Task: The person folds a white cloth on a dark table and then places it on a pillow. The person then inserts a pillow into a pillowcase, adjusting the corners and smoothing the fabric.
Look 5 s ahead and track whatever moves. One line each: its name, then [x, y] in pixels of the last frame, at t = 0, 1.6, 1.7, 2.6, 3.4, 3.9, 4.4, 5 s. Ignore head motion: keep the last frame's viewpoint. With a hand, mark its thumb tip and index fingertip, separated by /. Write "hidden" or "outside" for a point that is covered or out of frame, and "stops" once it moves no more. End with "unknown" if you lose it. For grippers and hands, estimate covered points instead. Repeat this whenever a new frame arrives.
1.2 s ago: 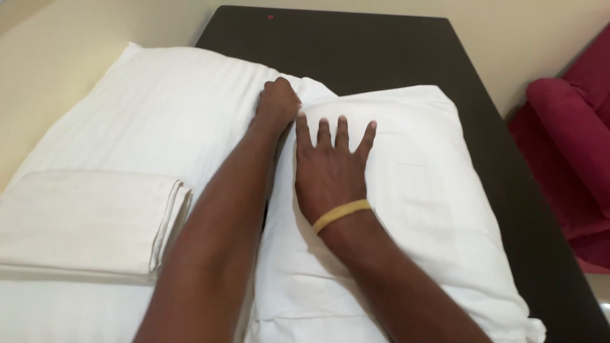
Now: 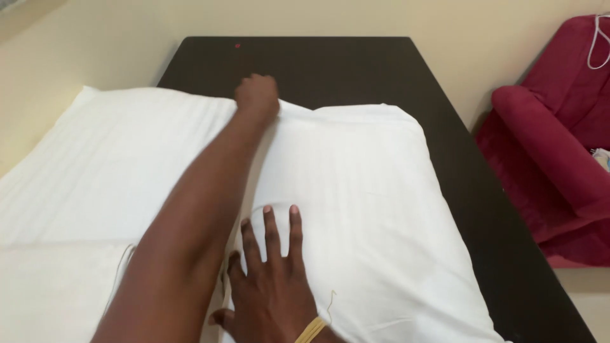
white pillow partly in a pillowcase: [353, 238] [373, 237] [371, 237] [367, 243] [368, 221] [372, 227] [341, 241] [367, 265]
left hand: [266, 97]/[265, 92] [441, 69]/[441, 65] [424, 80]/[413, 75] [270, 103]/[264, 117] [253, 70]/[249, 78] [270, 95]/[259, 103] [271, 106]/[252, 104] [265, 152]/[240, 129]

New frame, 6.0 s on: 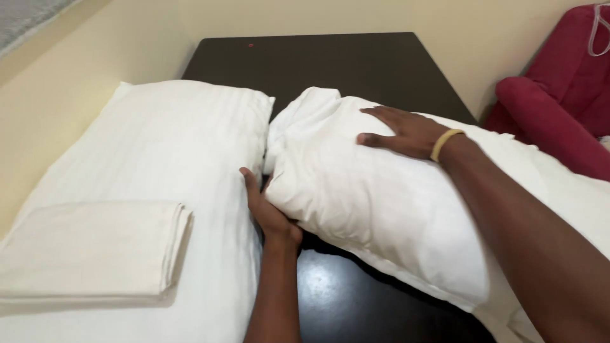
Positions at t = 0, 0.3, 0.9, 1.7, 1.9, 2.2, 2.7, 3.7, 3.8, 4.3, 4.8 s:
white pillow partly in a pillowcase: [438, 210] [441, 217] [446, 222] [418, 202] [401, 194] [404, 185] [405, 199] [388, 190] [388, 190] [383, 185] [377, 185]
left hand: [244, 171]/[271, 158] [244, 161]/[270, 149] [268, 156]/[281, 148] [136, 187]/[149, 165] [215, 209]/[188, 189] [278, 176]/[237, 139] [250, 134]/[241, 132] [243, 115]/[211, 66] [259, 105]/[242, 87] [258, 109]/[236, 114] [234, 97]/[219, 108]
right hand: [361, 138]/[365, 110] [367, 160]/[365, 117] [367, 183]/[353, 137] [344, 164]/[358, 123] [345, 166]/[342, 120] [392, 118]/[399, 97] [443, 119]/[449, 120] [435, 117]/[437, 115] [436, 116]/[437, 116] [445, 116]/[444, 112] [442, 114]/[444, 111]

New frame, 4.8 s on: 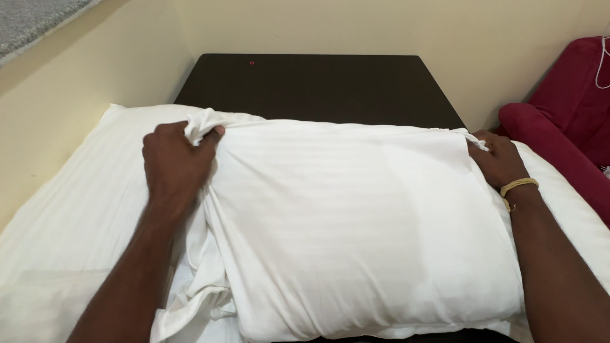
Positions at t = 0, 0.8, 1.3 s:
white pillow partly in a pillowcase: [391, 233] [421, 234] [406, 216]
left hand: [222, 131]/[204, 143] outside/[271, 239] [242, 266]/[259, 201]
right hand: [466, 145]/[467, 140] [535, 292]/[531, 232] [484, 263]/[492, 214]

